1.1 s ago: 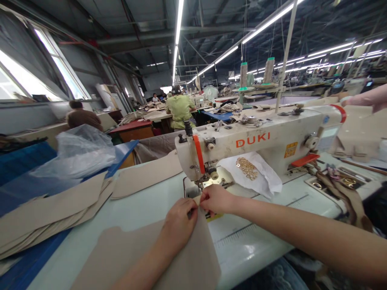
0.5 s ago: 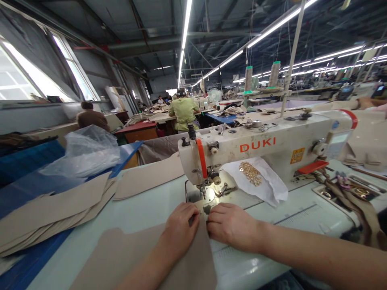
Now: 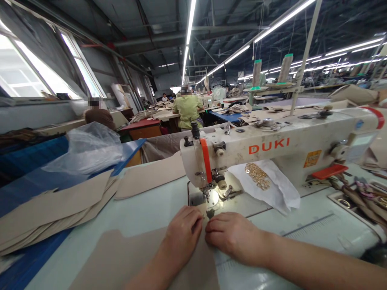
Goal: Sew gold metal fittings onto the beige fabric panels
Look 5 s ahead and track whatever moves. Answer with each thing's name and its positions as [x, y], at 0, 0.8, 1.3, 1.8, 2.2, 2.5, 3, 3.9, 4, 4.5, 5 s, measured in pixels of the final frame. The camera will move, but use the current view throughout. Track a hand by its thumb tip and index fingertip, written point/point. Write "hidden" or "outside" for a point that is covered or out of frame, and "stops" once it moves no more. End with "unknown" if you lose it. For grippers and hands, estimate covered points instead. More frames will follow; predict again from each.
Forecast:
beige fabric panel: [145, 258] [148, 257] [145, 260] [141, 264] [150, 249] [157, 234] [160, 229] [157, 232] stops
left hand: [199, 217]/[203, 224] [202, 215]/[207, 220] [201, 217]/[207, 222] [199, 220]/[206, 221] [203, 210]/[210, 209] [204, 202]/[209, 204] [203, 200]/[209, 200] [203, 206]/[209, 201] [203, 207]/[209, 202] [202, 204]/[207, 199] [203, 202]/[208, 198]
right hand: [209, 245]/[212, 245] [209, 245]/[212, 245] [209, 234]/[208, 233] [208, 236]/[209, 235] [211, 225]/[212, 223] [212, 215]/[210, 214] [212, 213]/[211, 211] [211, 220]/[212, 219] [211, 220]/[212, 219] [212, 217]/[211, 216] [212, 216]/[210, 215]

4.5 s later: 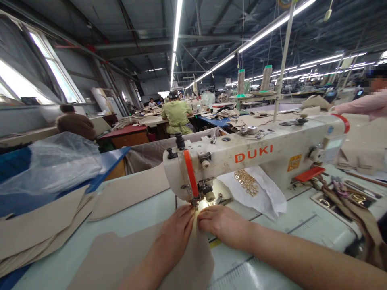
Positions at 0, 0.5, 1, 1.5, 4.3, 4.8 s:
beige fabric panel: [141, 256] [140, 259] outside [58, 230] [122, 198] [122, 198]
beige fabric panel: [35, 226] [35, 226] [35, 226] [35, 226] outside outside
left hand: [191, 218]/[197, 212] [192, 216]/[198, 210] [177, 262]/[178, 230] [27, 277]/[56, 235] unknown
right hand: [202, 232]/[201, 231] [202, 231]/[200, 230] [193, 265]/[191, 263] [192, 256]/[183, 256] [187, 282]/[176, 274] unknown

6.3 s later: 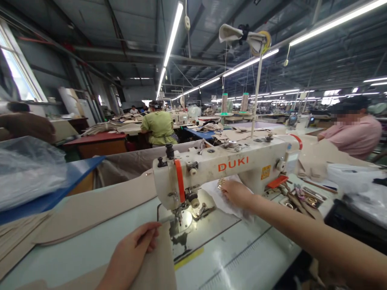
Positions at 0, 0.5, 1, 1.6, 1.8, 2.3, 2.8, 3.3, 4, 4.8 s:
beige fabric panel: [142, 274] [144, 275] outside outside stops
small beige fabric tab: [163, 222] [162, 222] [163, 231] [170, 247] [171, 245] [171, 250] [168, 255] [160, 250] [164, 255] [167, 249]
gold metal ring fitting: hidden [220, 186] [211, 213] [172, 246] [174, 244] [175, 249] [171, 254] [166, 248] [165, 257] [170, 248]
left hand: [156, 230]/[160, 228] [159, 231]/[159, 231] [159, 242]/[163, 241] [164, 251]/[169, 253] [164, 249]/[169, 255] [167, 253]/[170, 256] [168, 257]/[166, 258] [160, 238]/[164, 245] [161, 264]/[162, 260] [166, 254]/[158, 255]
right hand: [221, 193]/[222, 189] [222, 194]/[224, 197] [210, 215]/[213, 214] [174, 252]/[176, 246] [175, 260]/[174, 247] [175, 254]/[177, 249] [172, 259]/[178, 248] [164, 248]/[170, 246] [162, 276]/[169, 254] [174, 249]/[174, 256]

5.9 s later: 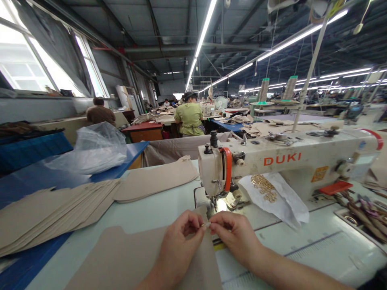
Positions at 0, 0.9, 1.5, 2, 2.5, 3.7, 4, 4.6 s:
beige fabric panel: [142, 258] [143, 263] [145, 276] [143, 279] [146, 276] [144, 271] [145, 267] [144, 264]
left hand: [205, 227]/[197, 231] [198, 240]/[200, 220] [204, 231]/[209, 236] [204, 230]/[208, 239] [204, 229]/[209, 236] [204, 229]/[210, 238] [205, 228]/[211, 235] [206, 227]/[211, 234]
right hand: [213, 227]/[210, 233] [216, 231]/[214, 232] [206, 231]/[211, 234] [213, 227]/[213, 235] [221, 261]/[220, 256] [214, 261]/[217, 261] stops

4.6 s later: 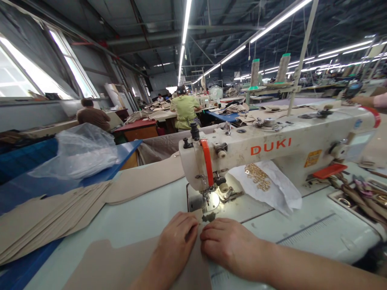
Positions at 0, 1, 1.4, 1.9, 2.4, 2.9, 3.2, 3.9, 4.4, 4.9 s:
beige fabric panel: [133, 266] [124, 281] [125, 280] [157, 234] [160, 227] [159, 232] [158, 241] [160, 231] [161, 231] [143, 252]
left hand: [195, 224]/[201, 230] [194, 228]/[203, 228] [195, 227]/[203, 228] [205, 205]/[210, 207] [204, 203]/[210, 204] [203, 204]/[209, 204] [203, 209]/[209, 203] [202, 209]/[207, 203] [202, 207]/[208, 201] [199, 214]/[206, 208]
right hand: [203, 257]/[209, 256] [203, 246]/[205, 244] [204, 246]/[206, 242] [212, 221]/[211, 219] [213, 217]/[211, 216] [212, 217]/[209, 214] [213, 226]/[212, 224] [211, 223]/[213, 222] [212, 221]/[212, 220] [209, 232]/[210, 231]

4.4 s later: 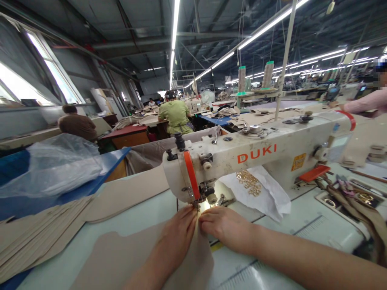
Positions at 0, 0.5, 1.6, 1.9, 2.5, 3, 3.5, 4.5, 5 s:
beige fabric panel: [143, 256] [120, 285] [112, 185] [122, 194] [120, 201] stops
beige fabric panel: [23, 232] [23, 232] [23, 232] [23, 232] outside outside outside outside outside
left hand: [193, 219]/[199, 212] [189, 228]/[197, 220] [135, 186]/[136, 177] [151, 199]/[149, 191] unknown
right hand: [203, 234]/[204, 233] [200, 247]/[201, 245] [198, 255]/[189, 261] [200, 253]/[188, 261] [198, 261]/[188, 265] [198, 260]/[188, 266] [190, 282]/[179, 272] [186, 279]/[174, 279] [185, 281]/[172, 282]

